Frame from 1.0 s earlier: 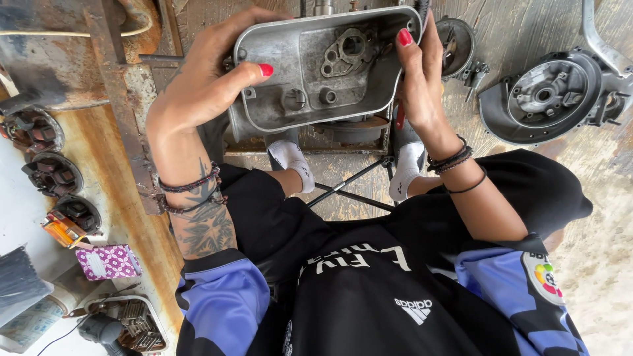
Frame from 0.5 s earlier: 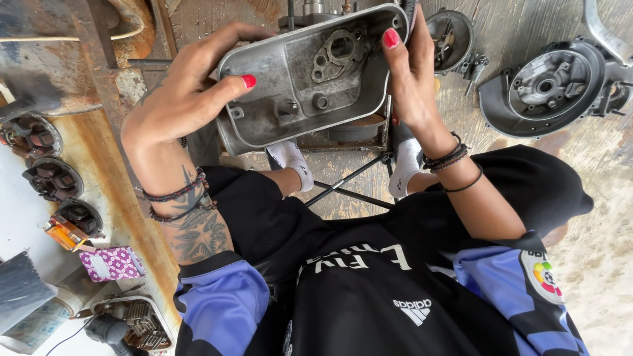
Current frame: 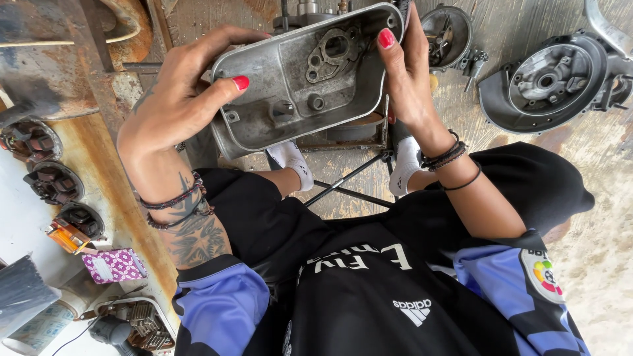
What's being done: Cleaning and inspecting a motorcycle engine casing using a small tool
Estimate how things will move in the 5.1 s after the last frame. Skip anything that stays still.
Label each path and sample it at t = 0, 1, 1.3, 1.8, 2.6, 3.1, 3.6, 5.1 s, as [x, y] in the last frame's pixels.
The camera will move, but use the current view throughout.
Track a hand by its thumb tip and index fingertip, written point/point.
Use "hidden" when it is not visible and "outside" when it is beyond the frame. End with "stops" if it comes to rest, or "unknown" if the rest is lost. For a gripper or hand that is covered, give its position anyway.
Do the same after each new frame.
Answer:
grey metal engine casing: [305, 79] [302, 84] [297, 85] [297, 85] [346, 49] [360, 27] [374, 62] [383, 20]
small red-handled tool: [392, 114] [388, 109] [386, 114] [385, 113] [423, 103] [406, 124] [480, 46] [423, 73]
left hand: [238, 77]/[267, 43] [249, 98]/[266, 48] [241, 91]/[263, 48] [243, 90]/[261, 45] [326, 82]/[300, 14] [344, 106]/[270, 2] [307, 134]/outside [319, 72]/outside
right hand: [387, 35]/outside [384, 30]/outside [377, 36]/outside [375, 32]/[366, 8] [456, 48]/outside [417, 99]/[423, 11] [495, 44]/outside outside

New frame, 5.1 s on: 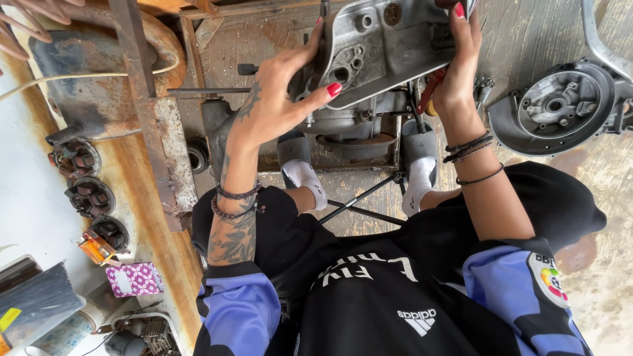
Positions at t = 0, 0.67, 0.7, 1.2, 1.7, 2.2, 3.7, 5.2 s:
grey metal engine casing: [392, 47] [396, 43] [395, 44] [395, 49] [401, 58] [392, 61] [401, 81] [386, 83]
small red-handled tool: [429, 93] [428, 92] [428, 94] [427, 98] [424, 115] [414, 120] [447, 143] hidden
left hand: [336, 90]/[320, 24] [334, 94]/[324, 24] [334, 94]/[324, 24] [335, 96]/[325, 26] [335, 93]/[331, 41] [339, 86]/[338, 39] [339, 92]/[354, 60] [330, 104]/[338, 73]
right hand: [455, 13]/outside [459, 19]/[443, 10] [459, 20]/[443, 11] [462, 22]/[450, 15] [462, 47]/[452, 35] [449, 61]/[440, 55] [452, 153]/[449, 148] [463, 106]/[490, 92]

